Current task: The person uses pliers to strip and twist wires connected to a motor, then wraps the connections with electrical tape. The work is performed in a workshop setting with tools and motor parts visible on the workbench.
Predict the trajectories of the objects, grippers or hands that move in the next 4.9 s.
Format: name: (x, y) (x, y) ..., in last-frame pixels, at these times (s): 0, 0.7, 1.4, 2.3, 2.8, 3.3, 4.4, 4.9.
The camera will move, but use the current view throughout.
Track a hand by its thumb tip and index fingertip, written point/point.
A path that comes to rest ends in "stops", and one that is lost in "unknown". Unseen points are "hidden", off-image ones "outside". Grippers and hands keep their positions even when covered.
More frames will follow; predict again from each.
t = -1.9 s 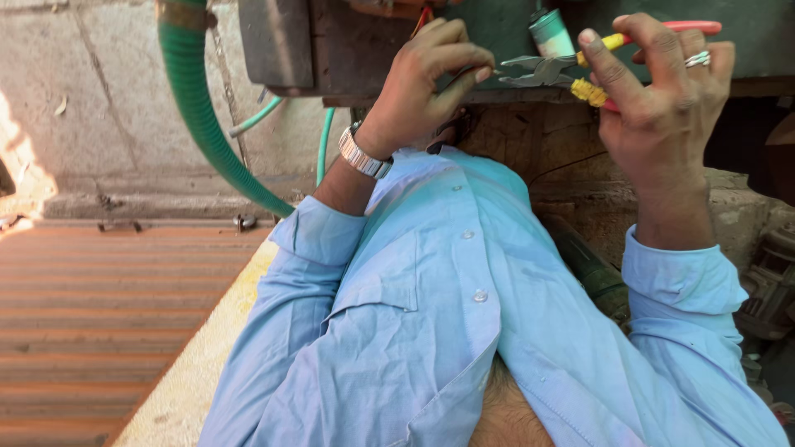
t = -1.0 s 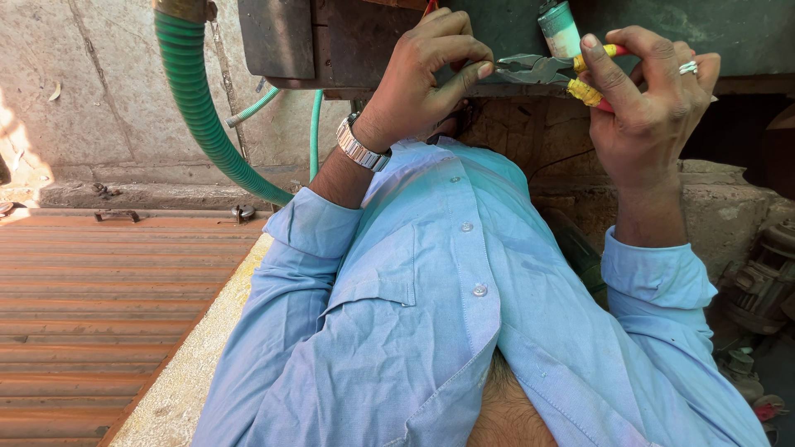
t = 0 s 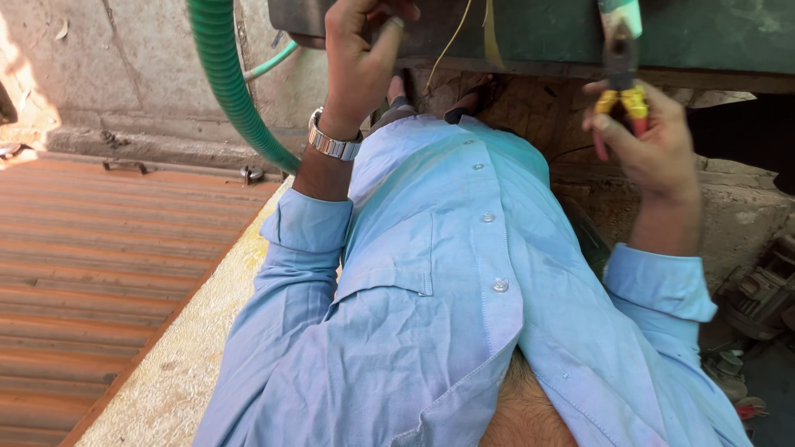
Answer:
pliers with red and yellow handles: (621, 87) (568, 114) (638, 95) (633, 116) (608, 102) (570, 106) (593, 68) (614, 89)
bunch of red and yellow motor wires: (472, 25) (491, 38) (479, 34) (419, 36) (454, 42) (469, 55) (472, 44) (477, 39)
left hand: (400, 15)/(408, 4) (497, 69)/(509, 43) (500, 60)/(525, 36) (371, 130)/(419, 107) (483, 116)/(515, 114) (514, 112)/(574, 10) (539, 93)/(548, 82) (547, 79)/(549, 73)
right hand: (595, 118)/(593, 90) (559, 129)/(557, 87) (643, 120)/(663, 73) (627, 130)/(643, 82) (608, 117)/(628, 72) (530, 122)/(563, 91) (552, 90)/(571, 70) (596, 97)/(599, 84)

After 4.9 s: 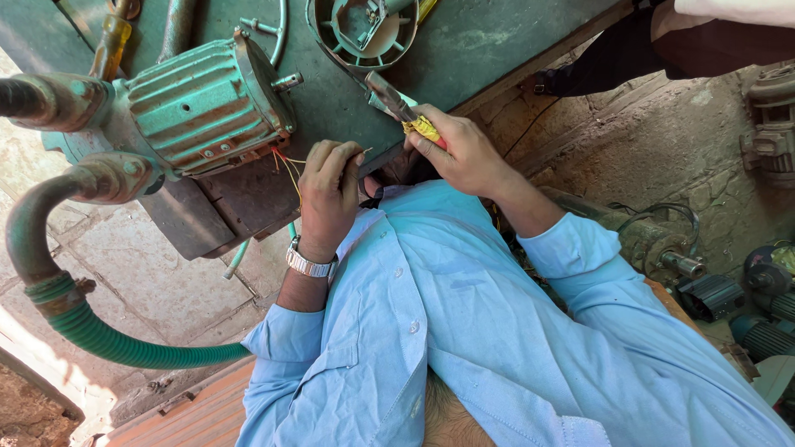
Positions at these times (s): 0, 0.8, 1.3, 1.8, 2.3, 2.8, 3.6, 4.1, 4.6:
pliers with red and yellow handles: (417, 123) (413, 105) (413, 110) (430, 134) (430, 148) (429, 152) (430, 159) (437, 157) (433, 161)
bunch of red and yellow motor wires: (289, 168) (266, 155) (269, 150) (275, 145) (276, 141) (274, 140) (272, 144) stops
left hand: (361, 154)/(358, 150) (344, 149)/(340, 144) (347, 145)/(343, 146) (357, 156)/(350, 151) (358, 159)/(354, 154) stops
right hand: (408, 137)/(407, 126) (440, 88)/(394, 86) (419, 87)/(392, 88) (430, 148)/(417, 117) (445, 186)/(408, 136) (447, 159)/(426, 162) (446, 166)/(415, 167) (456, 184)/(418, 152) (465, 202)/(419, 148)

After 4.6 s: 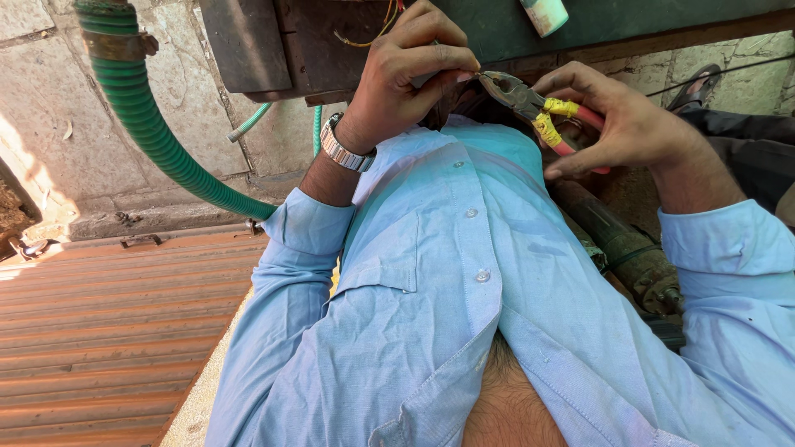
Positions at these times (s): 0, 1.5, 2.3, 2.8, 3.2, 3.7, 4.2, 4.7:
pliers with red and yellow handles: (547, 117) (489, 82) (504, 74) (505, 44) (509, 56) (485, 87) (491, 93) (473, 86)
bunch of red and yellow motor wires: (391, 15) (410, 39) (445, 21) (446, 18) (458, 22) (423, 42) (418, 38) (413, 35)
left hand: (474, 80)/(474, 67) (403, 48)/(403, 35) (430, 25)/(430, 14) (431, 25)/(433, 10) (432, 32)/(434, 17) (423, 50)/(425, 38) (419, 52)/(423, 35) (413, 52)/(422, 34)
right hand: (558, 176)/(538, 97) (489, 98)/(484, 86) (498, 90)/(499, 60) (522, 68)/(509, 24) (518, 72)/(507, 31) (479, 115)/(493, 67) (493, 90)/(481, 101) (488, 107)/(461, 96)

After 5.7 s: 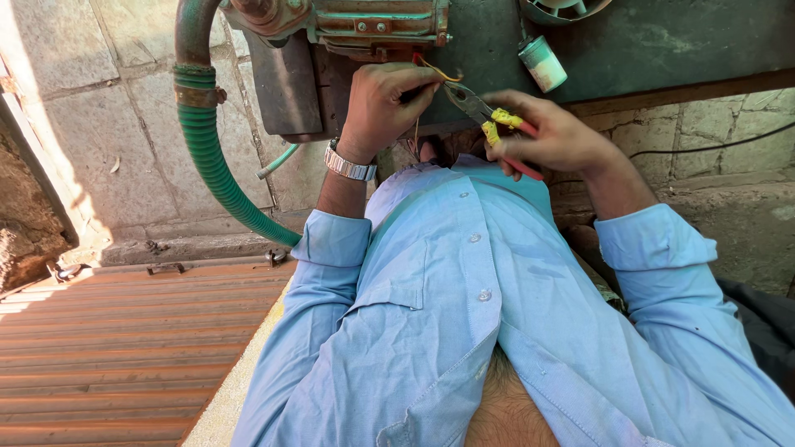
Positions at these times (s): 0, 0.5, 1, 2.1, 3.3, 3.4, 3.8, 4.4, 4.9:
pliers with red and yellow handles: (496, 123) (495, 121) (496, 123) (493, 121) (502, 125) (497, 127) (500, 125) (552, 113) (498, 119)
left hand: (434, 90)/(439, 75) (437, 87)/(437, 78) (433, 87)/(432, 74) (436, 84)/(436, 70) (439, 87)/(440, 73) (441, 85)/(443, 72) (440, 85)/(442, 71) (415, 96)/(426, 84) (413, 73)/(411, 62)
right hand: (500, 152)/(481, 108) (509, 127)/(482, 125) (495, 160)/(486, 108) (511, 126)/(484, 114) (517, 145)/(492, 116) (519, 135)/(488, 127) (501, 163)/(494, 110) (557, 131)/(536, 121) (500, 135)/(490, 128)

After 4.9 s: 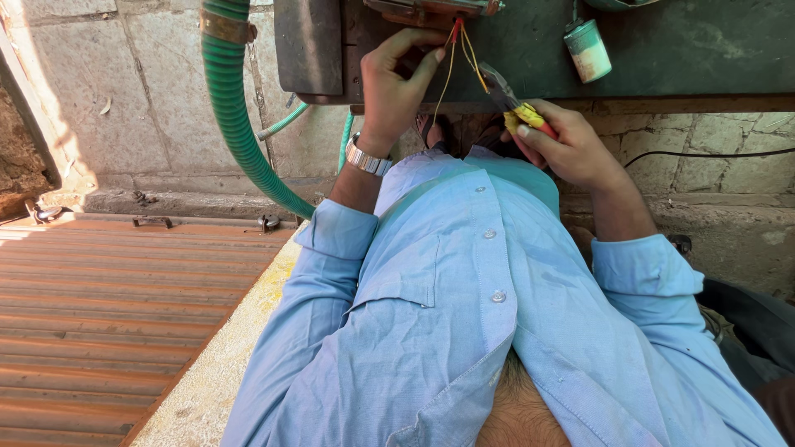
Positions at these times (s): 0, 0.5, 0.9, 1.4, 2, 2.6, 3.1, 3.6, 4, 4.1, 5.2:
pliers with red and yellow handles: (518, 114) (536, 105) (540, 103) (533, 103) (547, 82) (540, 82) (538, 85) (525, 101) (528, 120) (546, 126) (534, 56)
bunch of red and yellow motor wires: (462, 52) (468, 53) (474, 57) (458, 43) (459, 43) (463, 38) (464, 36) (468, 38) (467, 35) (471, 36) (461, 41)
left hand: (441, 50)/(441, 38) (478, 44)/(481, 38) (477, 37)/(452, 43) (468, 33)/(473, 38) (469, 36)/(470, 30) (470, 38)/(473, 30) (469, 36)/(473, 31) (469, 41)/(474, 36) (469, 37)/(475, 35) (471, 38)/(477, 35) (467, 55)/(472, 42)
right hand: (518, 130)/(507, 122) (532, 118)/(525, 97) (537, 117)/(538, 88) (529, 119)/(534, 81) (537, 104)/(550, 62) (535, 100)/(545, 63) (534, 100)/(546, 63) (516, 124)/(535, 91) (534, 138)/(515, 127) (542, 132)/(525, 120) (521, 70)/(536, 56)

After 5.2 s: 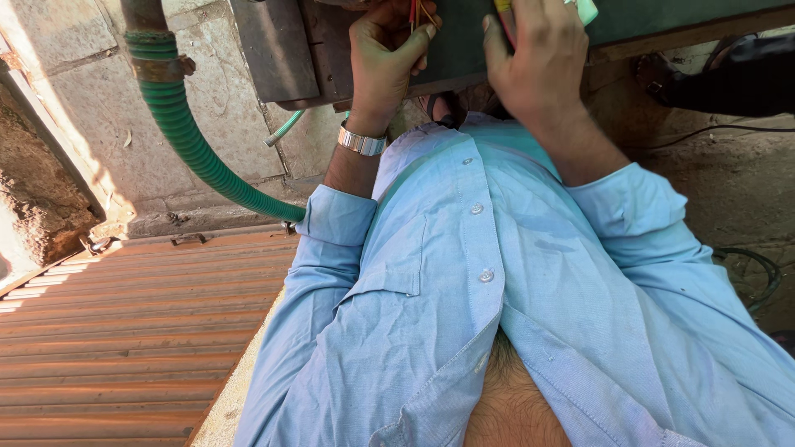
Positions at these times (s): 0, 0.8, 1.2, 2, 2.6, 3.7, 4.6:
pliers with red and yellow handles: (503, 7) (472, 15) stops
bunch of red and yellow motor wires: (419, 14) (411, 34) (408, 34) (402, 42) (413, 31) (408, 32) (407, 22)
left hand: (429, 28)/(431, 12) (426, 39)/(419, 24) (417, 41)/(416, 24) (412, 50)/(409, 29) (418, 46)/(405, 28) (423, 46)/(422, 40) (422, 31)/(423, 25)
right hand: (491, 27)/(504, 7) (437, 61)/(446, 40) (424, 58)/(424, 56) (425, 46)/(427, 55) (445, 26)/(446, 38) outside (520, 15)/outside

